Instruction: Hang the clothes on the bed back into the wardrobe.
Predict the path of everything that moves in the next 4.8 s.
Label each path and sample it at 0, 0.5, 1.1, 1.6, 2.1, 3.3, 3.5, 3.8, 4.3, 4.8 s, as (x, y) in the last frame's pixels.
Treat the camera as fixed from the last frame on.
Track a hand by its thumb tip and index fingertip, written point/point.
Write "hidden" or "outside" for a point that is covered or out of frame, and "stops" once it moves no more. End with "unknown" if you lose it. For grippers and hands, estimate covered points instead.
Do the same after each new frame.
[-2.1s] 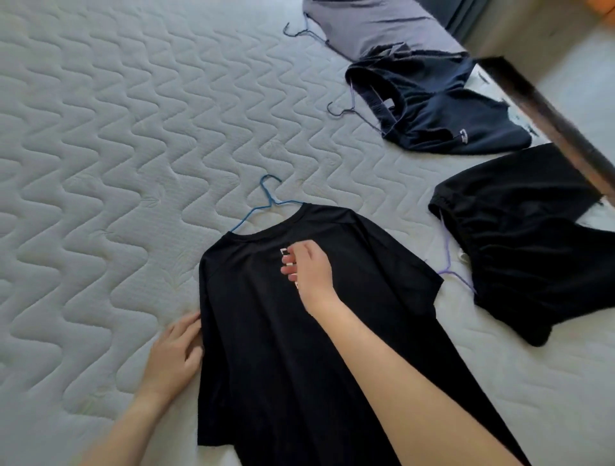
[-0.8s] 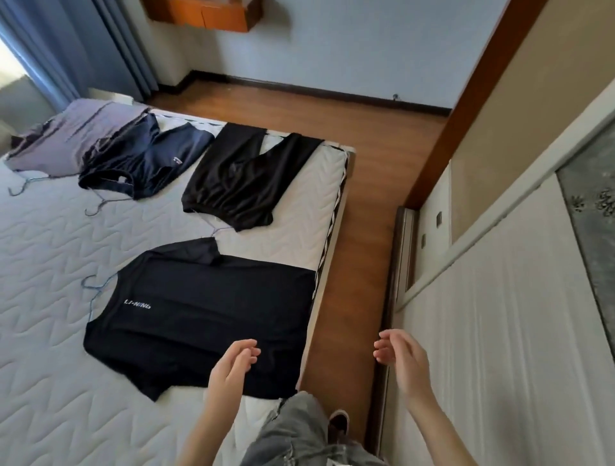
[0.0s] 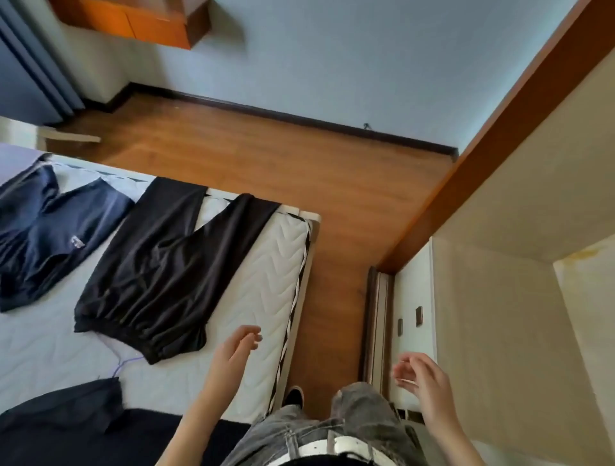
left hand: (253, 335)/(264, 334) (291, 201)/(300, 200) (279, 124)/(285, 121) (258, 59)/(263, 60) (227, 77)/(229, 74) (122, 65)/(120, 66) (104, 74)/(100, 73) (75, 87)/(68, 85) (30, 152)/(28, 162) (67, 275)/(64, 289)
right hand: (411, 361)/(396, 363) (407, 196)/(397, 200) (355, 79)/(349, 86) (311, 39)/(309, 45) (232, 33)/(232, 37) (39, 30)/(44, 34) (15, 42)/(22, 46) outside outside outside

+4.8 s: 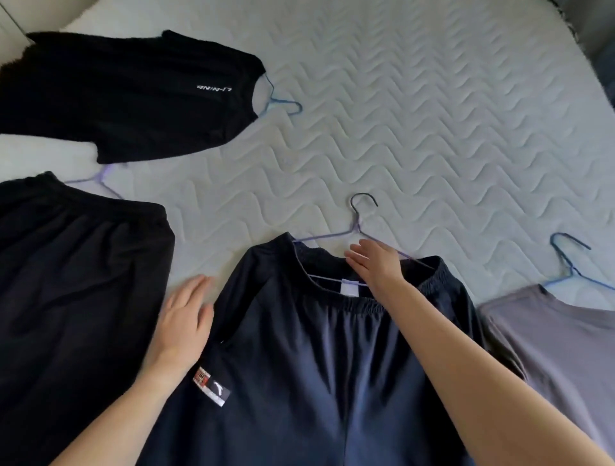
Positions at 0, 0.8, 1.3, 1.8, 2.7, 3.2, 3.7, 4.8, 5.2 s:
navy shorts on purple hanger: (332, 375) (321, 356) (306, 372) (272, 335) (282, 347) (314, 430) (352, 450) (405, 463) outside
black trousers on purple hanger: (67, 327) (67, 327) (67, 327) (61, 335) outside outside outside (20, 402) (20, 402)
left hand: (206, 303)/(209, 279) (202, 311)/(207, 286) (127, 266)/(139, 245) (87, 201)/(94, 191) (41, 206)/(42, 203) (85, 296)/(82, 318) (180, 289)/(163, 276) (436, 289)/(435, 284) (362, 301)/(362, 295)
right hand: (361, 245)/(354, 243) (340, 227)/(334, 232) (283, 229)/(279, 245) (240, 254)/(228, 261) (247, 261)/(240, 272) (287, 319)/(271, 335) (328, 361)/(322, 367) (401, 417)/(402, 389) (385, 358)/(370, 357)

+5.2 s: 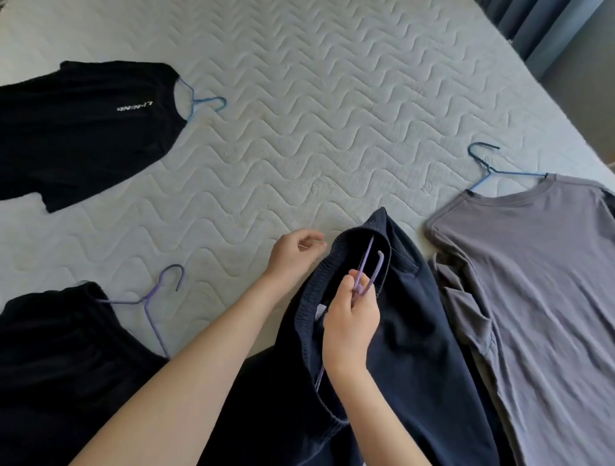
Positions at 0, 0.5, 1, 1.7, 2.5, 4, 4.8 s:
navy shorts on purple hanger: (384, 365) (338, 341) (336, 396) hidden hidden hidden hidden
black trousers on purple hanger: (67, 380) outside outside hidden hidden hidden hidden
left hand: (325, 244)/(325, 241) (170, 327)/(147, 323) (19, 346)/(26, 350) unknown
right hand: (350, 275)/(341, 281) (277, 280)/(285, 284) (296, 271)/(299, 289) unknown

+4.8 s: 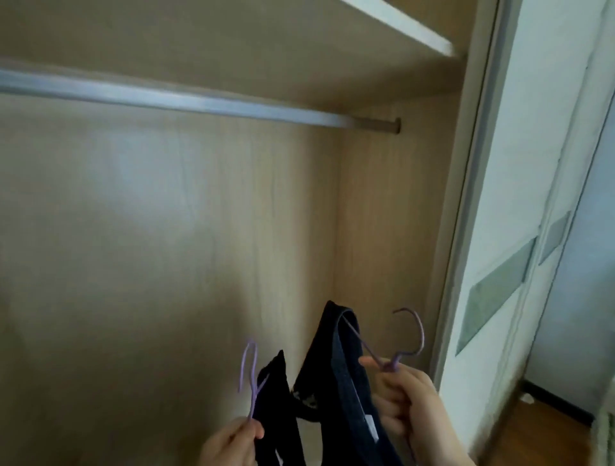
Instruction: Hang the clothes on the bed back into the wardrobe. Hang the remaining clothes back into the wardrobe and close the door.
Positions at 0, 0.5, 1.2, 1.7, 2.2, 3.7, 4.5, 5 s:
navy shorts on purple hanger: (341, 399) (343, 268) (353, 245) (353, 246) (356, 241) (367, 261) (366, 284) hidden
black trousers on purple hanger: (277, 418) (286, 281) (299, 255) (304, 247) (303, 233) (314, 259) (329, 295) hidden
left hand: (268, 425)/(269, 451) (285, 254)/(292, 264) (298, 215)/(312, 220) (316, 175)/(326, 170) (318, 144)/(329, 140) (333, 164)/(338, 167) outside outside
right hand: (382, 376)/(359, 367) (357, 163)/(344, 169) (349, 151)/(347, 152) (351, 155)/(348, 162) (350, 154)/(347, 160) (365, 156)/(361, 160) outside outside

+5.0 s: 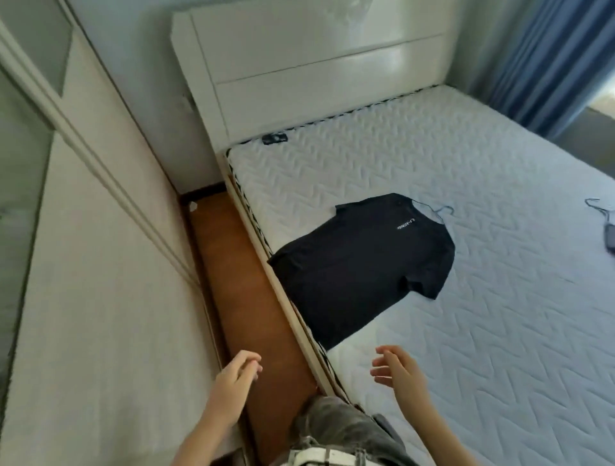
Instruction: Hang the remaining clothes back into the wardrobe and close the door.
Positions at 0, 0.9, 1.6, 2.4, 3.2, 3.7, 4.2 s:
black Li-Ning T-shirt on blue hanger: (360, 264) (360, 264) (369, 269) (358, 234) (390, 340) outside outside
left hand: (254, 364)/(264, 366) (367, 197)/(368, 200) (421, 205)/(419, 204) (404, 151)/(397, 150) (451, 313)/(429, 302) outside unknown
right hand: (388, 351)/(375, 353) (424, 241)/(424, 240) (401, 257)/(413, 254) (433, 245)/(422, 237) outside outside unknown

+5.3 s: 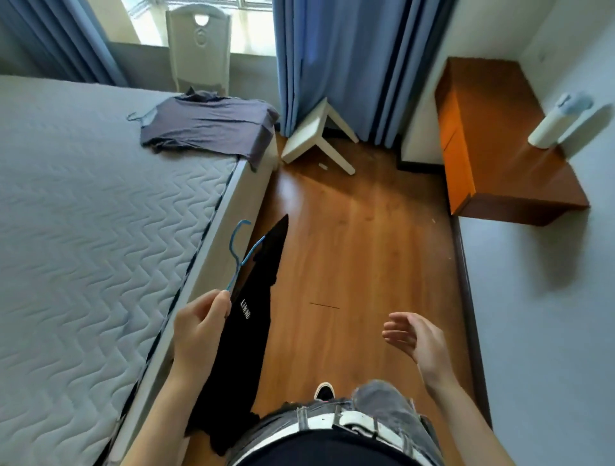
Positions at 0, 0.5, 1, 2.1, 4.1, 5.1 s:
black Li-Ning T-shirt on blue hanger: (235, 351) (311, 191) (297, 121) (220, 39) (213, 59) (343, 144)
grey-purple T-shirt on blue hanger: (209, 125) (209, 125) (209, 125) (209, 125) (192, 68) (222, 190)
left hand: (228, 296)/(221, 323) (280, 164)/(284, 181) (274, 115)/(282, 123) (191, 37)/(197, 33) (217, 62)/(221, 48) (360, 146)/(358, 142)
right hand: (410, 316)/(389, 320) (403, 168)/(392, 175) (343, 89)/(336, 95) (219, 22)/(219, 26) (164, 32)/(167, 25) (202, 150)/(217, 150)

